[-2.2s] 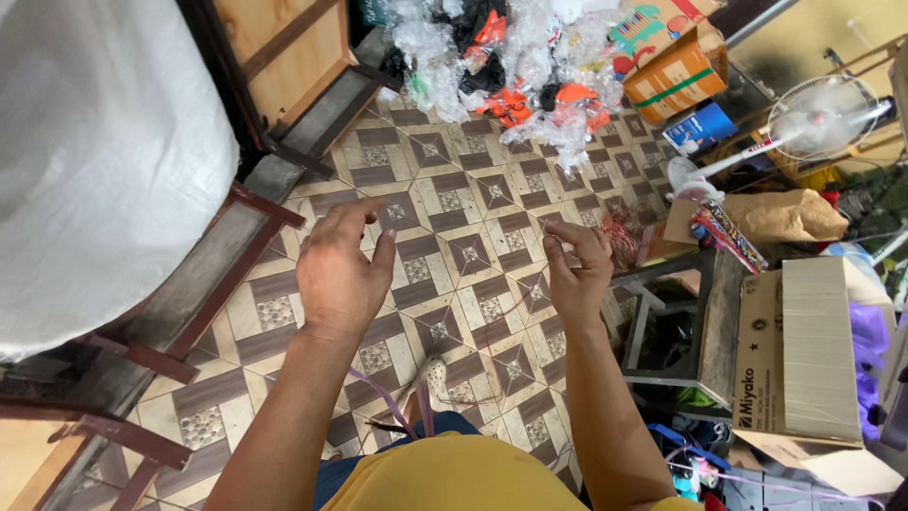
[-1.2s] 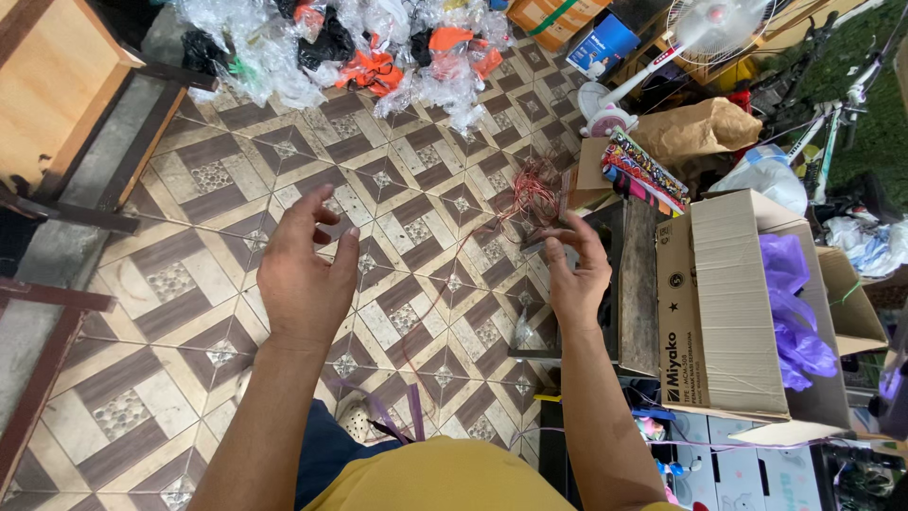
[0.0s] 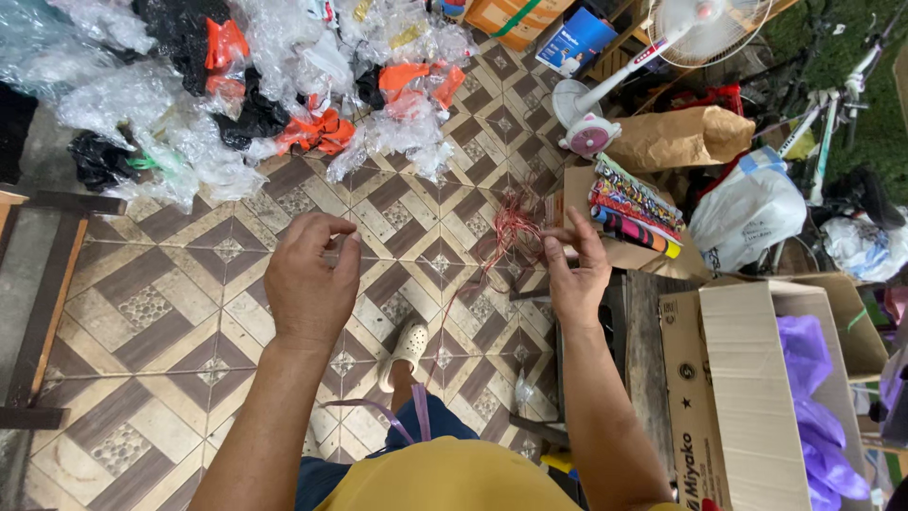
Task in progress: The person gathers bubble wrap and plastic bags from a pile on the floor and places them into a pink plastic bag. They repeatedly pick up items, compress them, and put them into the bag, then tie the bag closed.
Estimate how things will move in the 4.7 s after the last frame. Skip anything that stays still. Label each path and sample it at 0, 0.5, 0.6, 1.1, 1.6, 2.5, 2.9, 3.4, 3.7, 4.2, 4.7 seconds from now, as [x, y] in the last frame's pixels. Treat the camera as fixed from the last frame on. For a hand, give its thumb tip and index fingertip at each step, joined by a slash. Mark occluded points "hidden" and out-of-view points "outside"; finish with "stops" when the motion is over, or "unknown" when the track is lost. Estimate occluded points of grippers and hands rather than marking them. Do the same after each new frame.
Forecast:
crumpled translucent plastic wrap: [404, 133] [404, 133] [404, 133] [404, 133] [404, 133] [404, 133] [404, 133] [404, 133] [391, 147] [381, 112] [386, 106]
clear bubble wrap wad: [431, 162] [431, 162] [431, 162] [431, 162] [431, 162] [431, 162] [431, 162] [431, 162] [431, 162] [431, 162] [430, 182]
left hand: [355, 235]/[351, 231] [406, 125]/[402, 119] [418, 117]/[410, 109] [447, 63]/[442, 56] [454, 20]/[449, 9] [410, 54]/[405, 49] [379, 106]/[374, 102] [357, 137]/[352, 132] [362, 133]/[358, 129] [399, 118]/[381, 104] [378, 106]/[370, 96]
right hand: [550, 241]/[568, 216] [573, 144]/[581, 121] [571, 131]/[573, 118] [579, 101]/[581, 90] [564, 67]/[563, 58] [500, 69]/[497, 64] [427, 140]/[427, 124] [401, 179]/[381, 140] [404, 164]/[393, 156] [389, 123]/[384, 109] [436, 194]/[435, 167]

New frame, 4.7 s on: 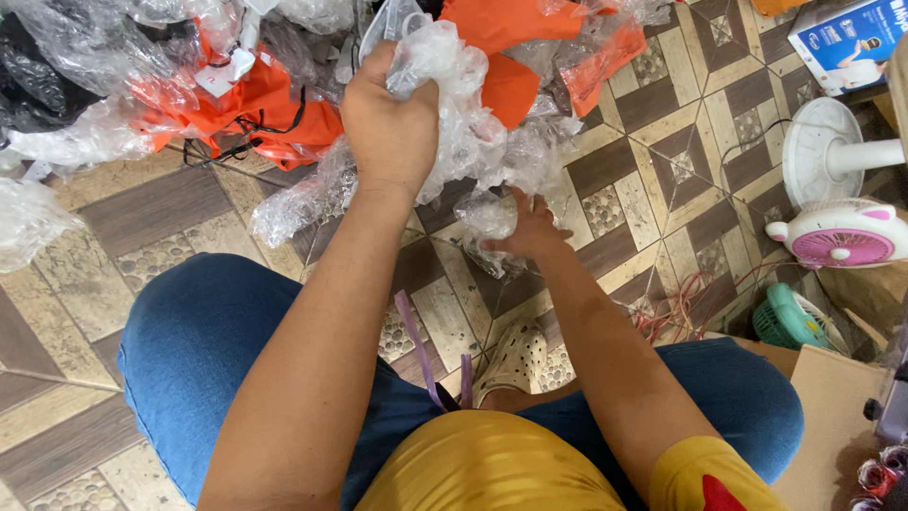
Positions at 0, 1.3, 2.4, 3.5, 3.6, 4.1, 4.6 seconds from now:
crumpled translucent plastic wrap: [443, 92] [564, 141] [698, 214] [901, 215] outside [810, 204] hidden
clear bubble wrap wad: [491, 227] [825, 192] hidden hidden hidden hidden hidden
left hand: [427, 79]/[418, 42] [702, 111]/[625, 53] unknown
right hand: [491, 247]/[515, 194] [784, 171]/[678, 124] unknown

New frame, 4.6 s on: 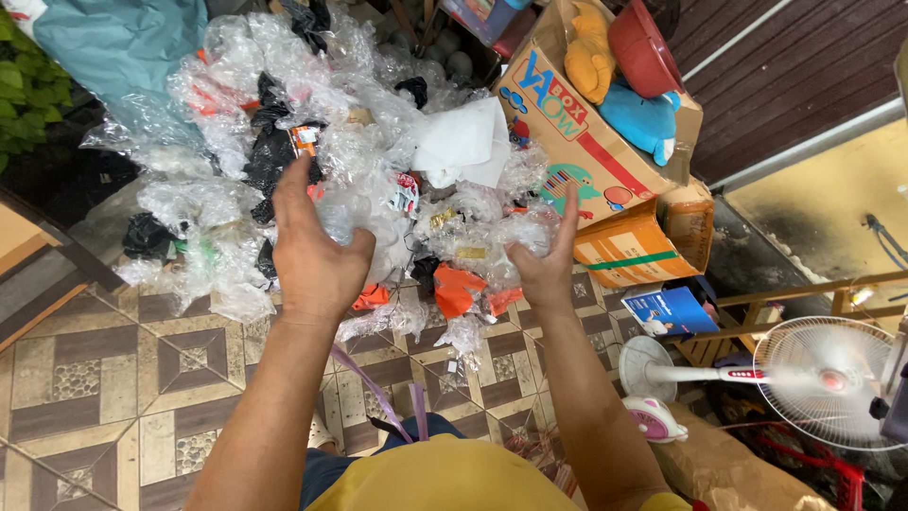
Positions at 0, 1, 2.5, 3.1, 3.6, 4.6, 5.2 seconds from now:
crumpled translucent plastic wrap: [335, 223] [486, 301] outside outside outside hidden hidden
clear bubble wrap wad: [528, 236] [517, 272] [434, 277] [293, 323] [121, 402] outside outside
left hand: [355, 232]/[307, 169] [506, 315]/[490, 250] [60, 507]/outside outside outside unknown
right hand: [513, 249]/[557, 195] [506, 278]/[497, 235] [424, 269]/[483, 206] [295, 308]/[276, 280] [107, 408]/[121, 314] outside unknown

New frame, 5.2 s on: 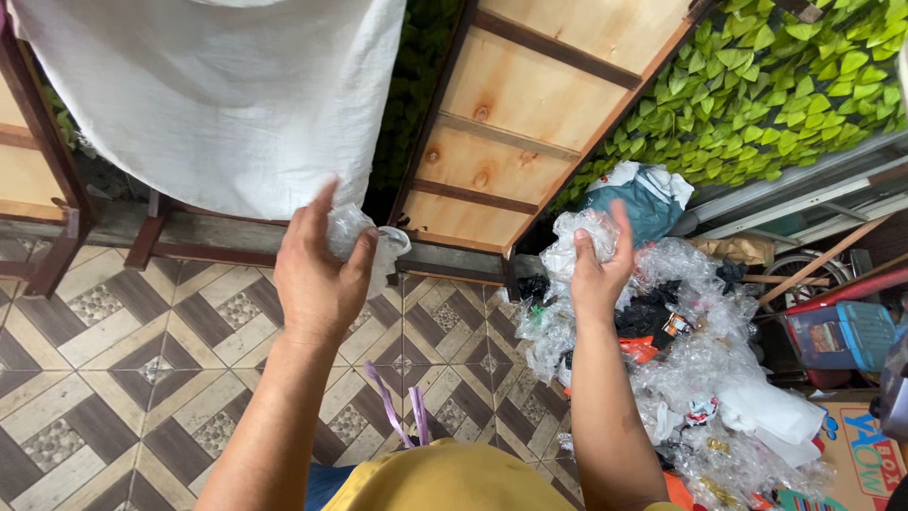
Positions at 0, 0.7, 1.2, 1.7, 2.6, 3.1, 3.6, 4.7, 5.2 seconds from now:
crumpled translucent plastic wrap: [362, 241] [153, 145] outside outside hidden outside hidden hidden hidden
clear bubble wrap wad: [582, 241] [468, 150] [336, 65] [136, 19] outside outside outside hidden hidden
left hand: [375, 227]/[331, 170] [172, 136]/[55, 33] outside outside unknown
right hand: [576, 230]/[629, 199] [457, 137]/[517, 92] [334, 57]/outside outside outside outside outside outside outside

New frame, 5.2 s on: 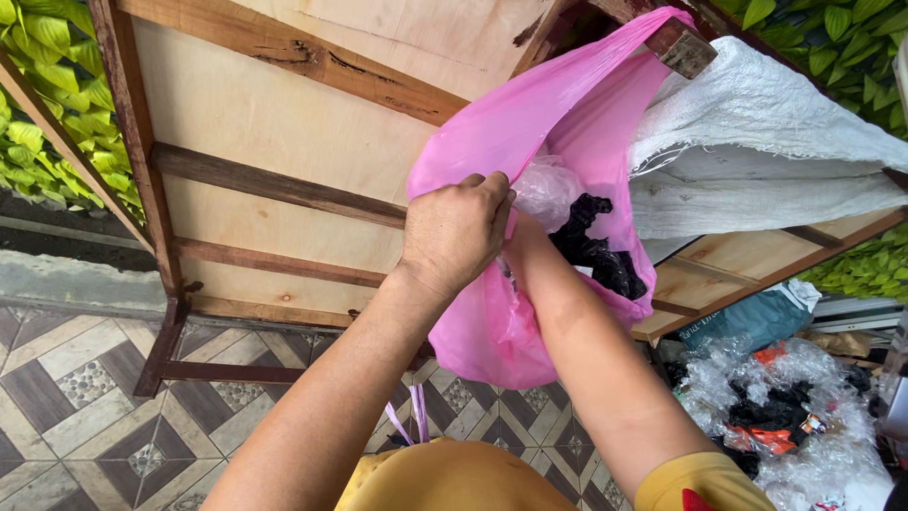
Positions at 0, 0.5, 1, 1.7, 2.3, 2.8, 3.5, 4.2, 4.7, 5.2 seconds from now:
pink plastic bag: [532, 220] [520, 220] [512, 209] [589, 293] [589, 293] hidden hidden hidden hidden hidden
left hand: [511, 196]/[495, 199] [506, 194]/[489, 195] [563, 223]/[567, 189] [748, 438]/[763, 403] [808, 492]/[816, 485] [816, 476]/[833, 469] outside outside outside/[888, 500] outside
right hand: [472, 196]/[466, 179] [485, 189]/[479, 170] [573, 298]/[574, 279] [765, 479]/[775, 459] outside outside outside outside outside outside

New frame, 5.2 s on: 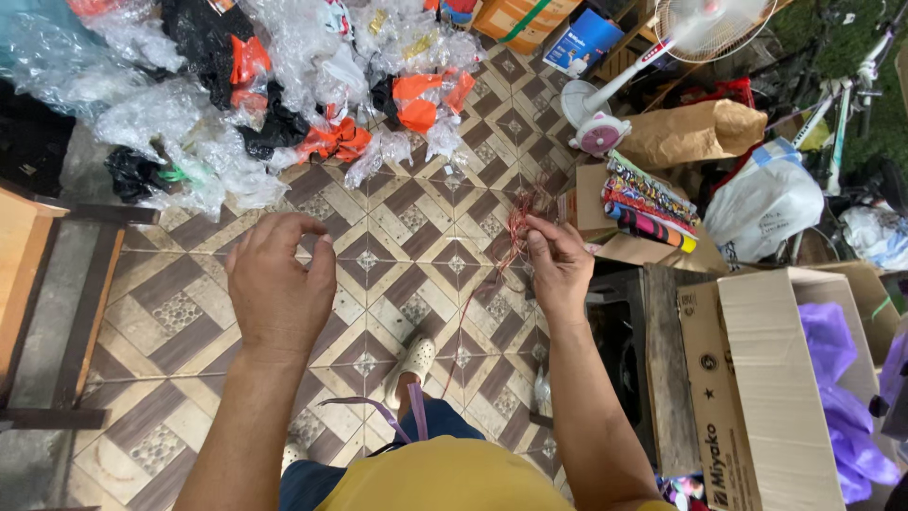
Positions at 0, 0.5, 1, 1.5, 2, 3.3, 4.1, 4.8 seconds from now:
small clear plastic scrap: [443, 141] [443, 141] [443, 141] [443, 141] [443, 141] [443, 141] [416, 145] [369, 87]
left hand: [326, 239]/[319, 223] [439, 127]/[435, 112] [452, 56]/[445, 44] outside outside [400, 37]/[398, 31] [383, 96]/[378, 90] [373, 97]/[355, 85]
right hand: [531, 232]/[534, 214] [588, 133]/[593, 114] [585, 81]/[586, 68] [539, 37]/[537, 30] outside [456, 83]/[457, 75] [424, 138]/[425, 126] [427, 169]/[432, 161]

